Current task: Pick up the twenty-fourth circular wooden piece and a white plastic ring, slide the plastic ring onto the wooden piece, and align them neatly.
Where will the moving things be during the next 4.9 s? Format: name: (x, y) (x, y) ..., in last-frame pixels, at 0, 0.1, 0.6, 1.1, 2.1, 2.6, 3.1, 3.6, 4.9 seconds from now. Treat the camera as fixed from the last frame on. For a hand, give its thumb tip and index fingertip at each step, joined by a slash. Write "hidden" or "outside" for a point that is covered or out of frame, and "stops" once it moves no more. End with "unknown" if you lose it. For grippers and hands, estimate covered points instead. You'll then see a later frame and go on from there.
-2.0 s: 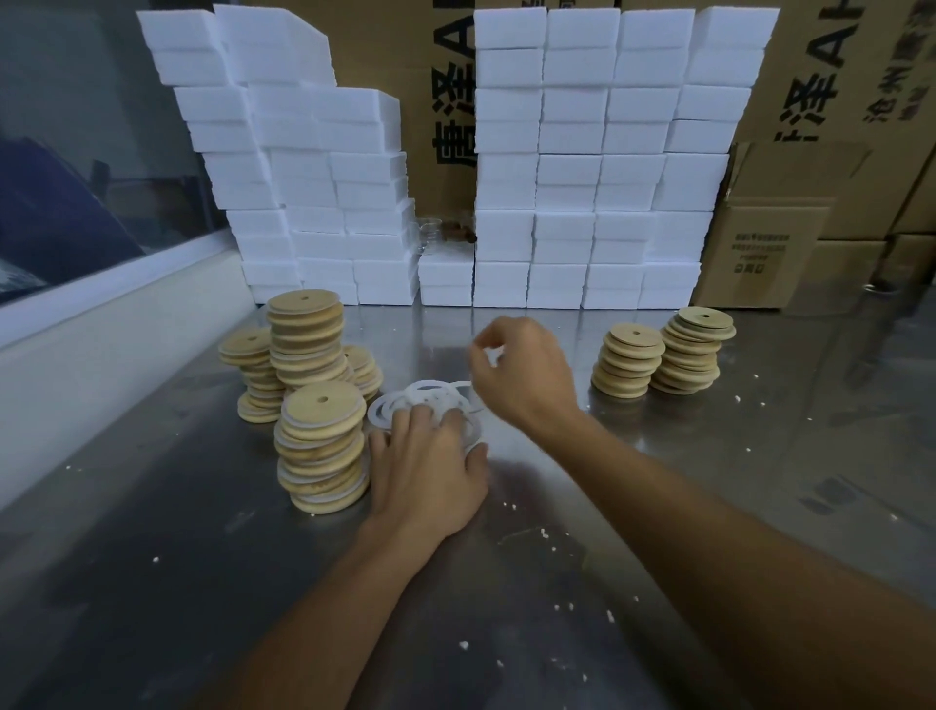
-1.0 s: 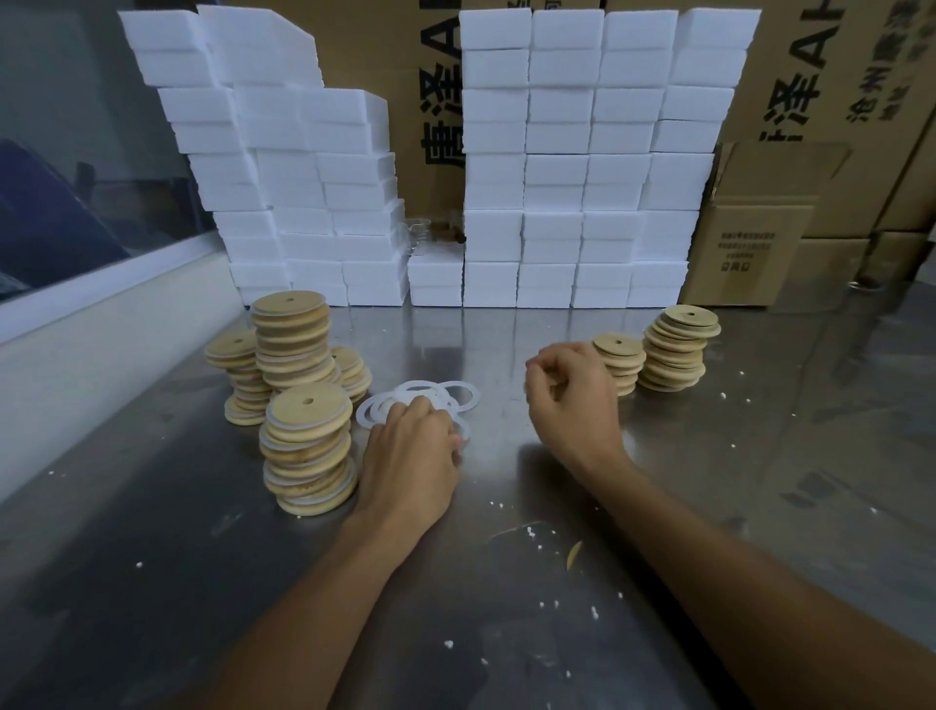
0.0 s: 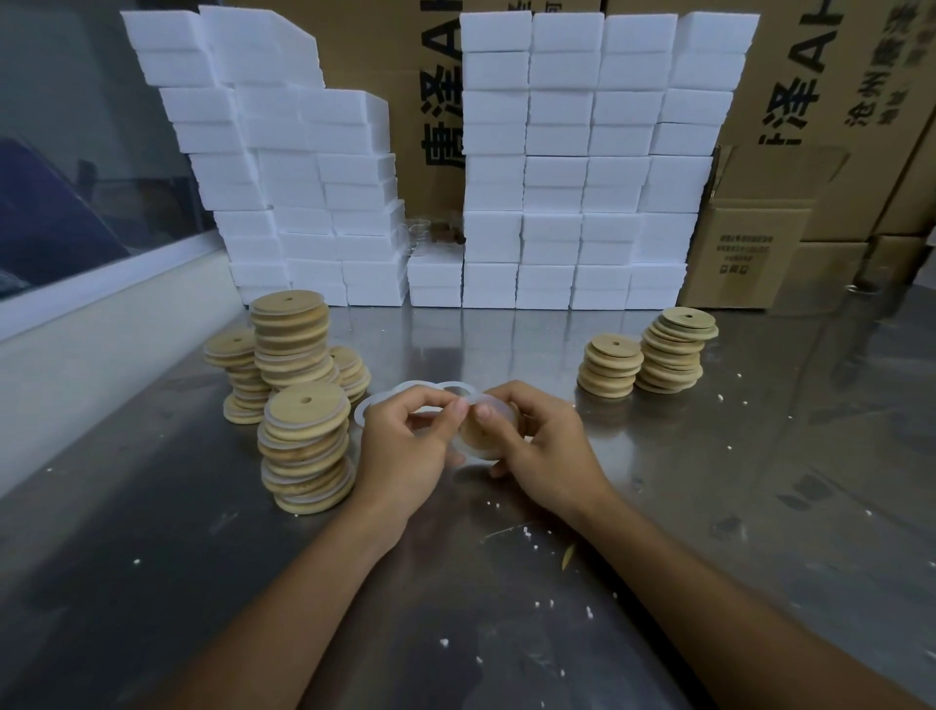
round wooden lid with hole: (484, 427) (486, 425) (478, 430) (477, 433) (472, 435) (466, 433) stops
left hand: (461, 400)/(467, 407) (461, 400)/(468, 413) (444, 413)/(462, 412) (446, 419)/(447, 424) (455, 417)/(463, 419) (446, 415)/(447, 415) (438, 418)/(440, 418) (462, 415)/(469, 414) (444, 413)/(452, 413)
right hand: (478, 402)/(473, 410) (481, 397)/(477, 410) (490, 402)/(490, 408) (493, 412)/(500, 422) (486, 425)/(493, 427) (491, 429)/(494, 431) (491, 431)/(493, 428) (486, 424)/(482, 422) (490, 427)/(496, 425)

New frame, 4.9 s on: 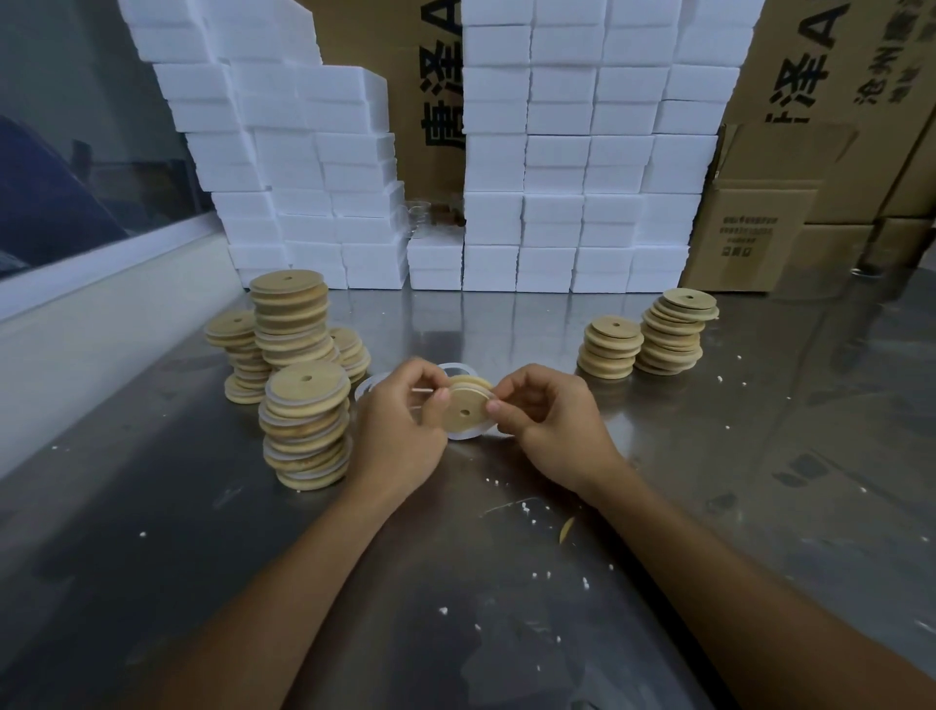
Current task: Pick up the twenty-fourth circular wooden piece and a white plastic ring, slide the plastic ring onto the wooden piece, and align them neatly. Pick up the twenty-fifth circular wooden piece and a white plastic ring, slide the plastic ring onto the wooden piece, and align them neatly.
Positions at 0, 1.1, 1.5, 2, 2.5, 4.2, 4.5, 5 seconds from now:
round wooden lid with hole: (465, 407) (461, 409) (468, 411) (466, 412) (466, 409) (300, 366) stops
white plastic ring: (465, 410) (461, 412) (468, 413) (466, 412) (466, 408) (300, 372) stops
left hand: (443, 391)/(451, 391) (441, 396)/(436, 396) (461, 398)/(461, 391) (450, 404)/(447, 399) (447, 400)/(440, 395) (462, 426)/(444, 411) (468, 416)/(447, 400) (442, 406)/(441, 407)
right hand: (489, 406)/(495, 404) (488, 409)/(496, 411) (490, 400)/(486, 398) (494, 406)/(498, 410) (495, 406)/(499, 411) (407, 330)/(411, 340) (550, 340)/(566, 304) (607, 348)/(598, 333)

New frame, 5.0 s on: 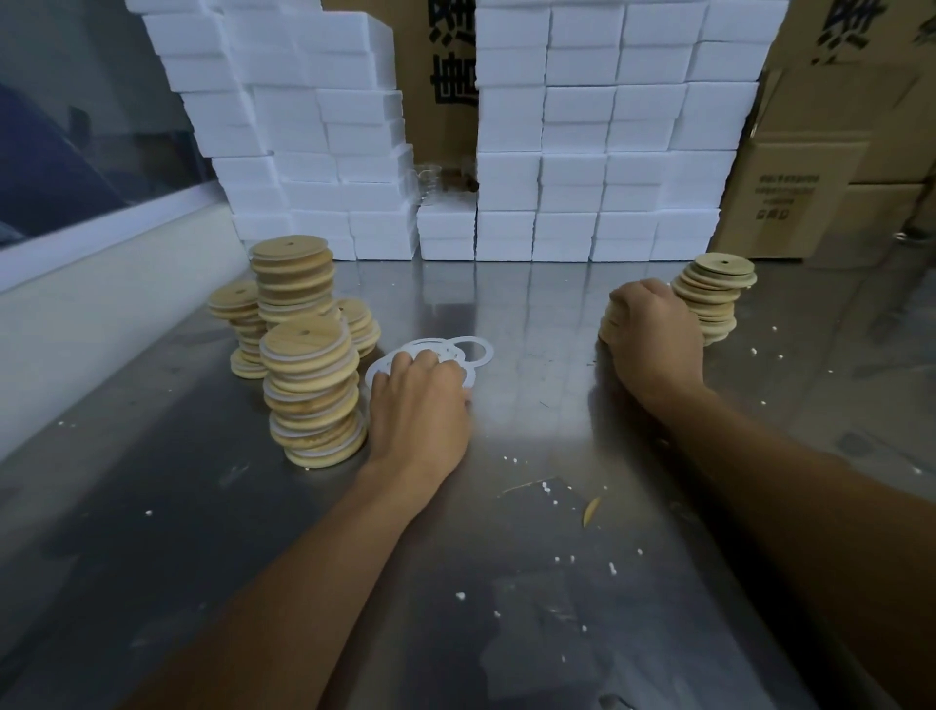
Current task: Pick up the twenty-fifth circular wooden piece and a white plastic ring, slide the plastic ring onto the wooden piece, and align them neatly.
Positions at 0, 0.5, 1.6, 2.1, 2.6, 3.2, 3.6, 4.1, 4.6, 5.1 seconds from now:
round wooden lid with hole: (636, 299) (627, 301) (575, 355) (551, 353) (501, 385) (491, 384) stops
left hand: (456, 380)/(455, 382) (472, 379)/(459, 389) (451, 379)/(454, 395) (483, 359)/(487, 356) (484, 359)/(481, 364) (475, 357)/(474, 358) (471, 358)/(472, 362) (468, 360)/(470, 364) (463, 368)/(459, 376) (477, 370)/(476, 371)
right hand: (633, 319)/(622, 303) (629, 318)/(637, 296) (567, 348)/(572, 333) (559, 345)/(560, 325) (512, 351)/(514, 367) (508, 354)/(511, 365) (506, 356)/(511, 367) (510, 363)/(517, 368) (517, 372)/(519, 374) (506, 375)/(507, 373)

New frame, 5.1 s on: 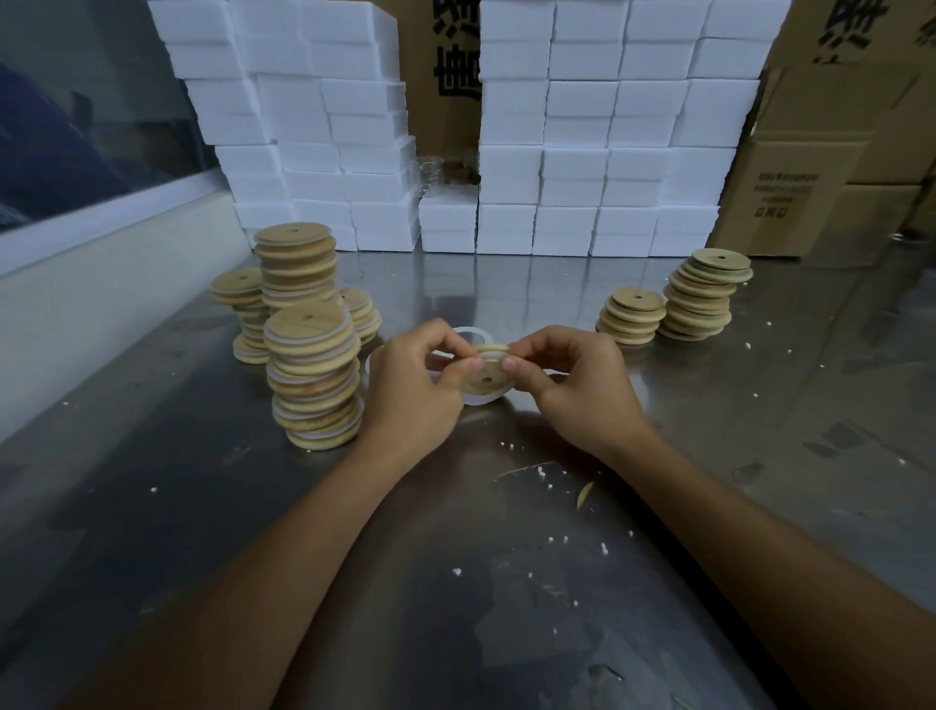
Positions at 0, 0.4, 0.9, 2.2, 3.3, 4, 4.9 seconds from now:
round wooden lid with hole: (487, 373) (485, 372) (481, 360) (486, 351) (498, 376) (492, 366) (494, 356)
white plastic ring: (484, 379) (484, 377) (479, 367) (486, 354) (498, 374) (492, 366) (494, 355)
left hand: (477, 357)/(476, 358) (466, 355)/(464, 353) (455, 354)/(449, 359) (458, 345)/(457, 345) (486, 356)/(488, 355) (476, 351)/(487, 347) (485, 334)/(486, 337)
right hand: (504, 363)/(505, 361) (513, 365)/(516, 366) (509, 357)/(513, 364) (516, 346)/(521, 354) (517, 354)/(513, 353) (519, 348)/(516, 354) (515, 336)/(514, 335)

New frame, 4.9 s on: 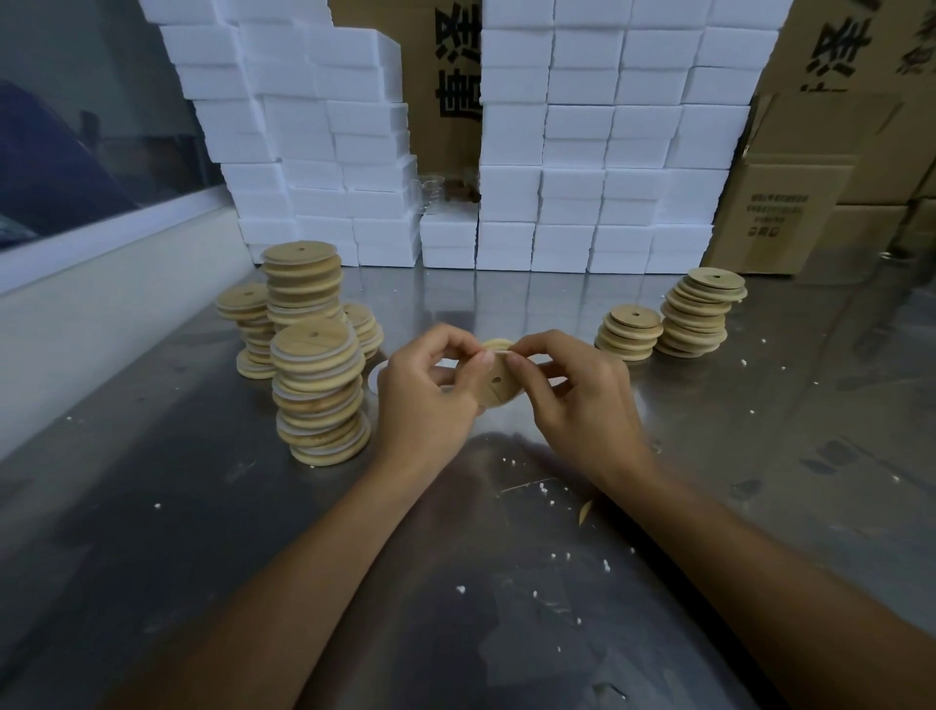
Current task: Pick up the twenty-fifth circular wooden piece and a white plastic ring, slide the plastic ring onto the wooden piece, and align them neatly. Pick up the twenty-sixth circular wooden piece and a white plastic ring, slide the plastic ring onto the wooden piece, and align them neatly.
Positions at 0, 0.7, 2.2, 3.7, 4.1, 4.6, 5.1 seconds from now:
round wooden lid with hole: (496, 373) (494, 374) (484, 380) (470, 280) (318, 312) (320, 330) (320, 330)
white plastic ring: (496, 372) (494, 373) (484, 377) (468, 286) (318, 318) (320, 336) (320, 336)
left hand: (488, 352)/(489, 355) (476, 356)/(472, 362) (467, 354)/(466, 359) (436, 348)/(451, 357) (415, 348)/(431, 331) (453, 363)/(456, 386) (439, 382)/(446, 395)
right hand: (517, 353)/(515, 353) (526, 364)/(526, 373) (505, 367)/(509, 362) (507, 303)/(534, 314) (366, 305)/(382, 311) (487, 315)/(486, 331) (589, 340)/(619, 302)

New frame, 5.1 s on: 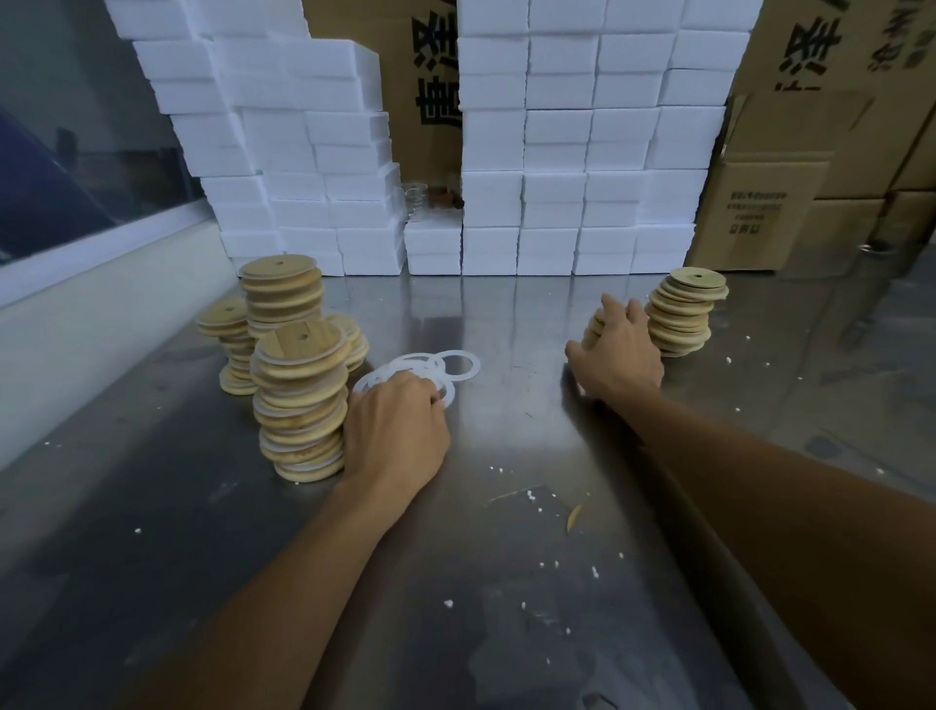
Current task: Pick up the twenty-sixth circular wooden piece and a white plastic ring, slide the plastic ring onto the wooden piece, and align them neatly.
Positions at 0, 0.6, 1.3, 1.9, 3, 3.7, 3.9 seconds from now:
round wooden lid with hole: (605, 322) (573, 333) (519, 387) (479, 395) stops
white plastic ring: hidden (465, 386) (482, 383) (472, 398) (475, 398) stops
left hand: (425, 391)/(433, 404) (456, 369)/(471, 383) (460, 361)/(482, 371) (463, 369)/(471, 368) (462, 366)/(463, 375) (461, 387)/(463, 384) (458, 388)/(461, 386)
right hand: (575, 343)/(603, 304) (554, 332)/(555, 311) (530, 407)/(503, 357) (492, 372)/(496, 379) (504, 374)/(506, 381) (506, 388)/(508, 390) (505, 393)/(507, 393)

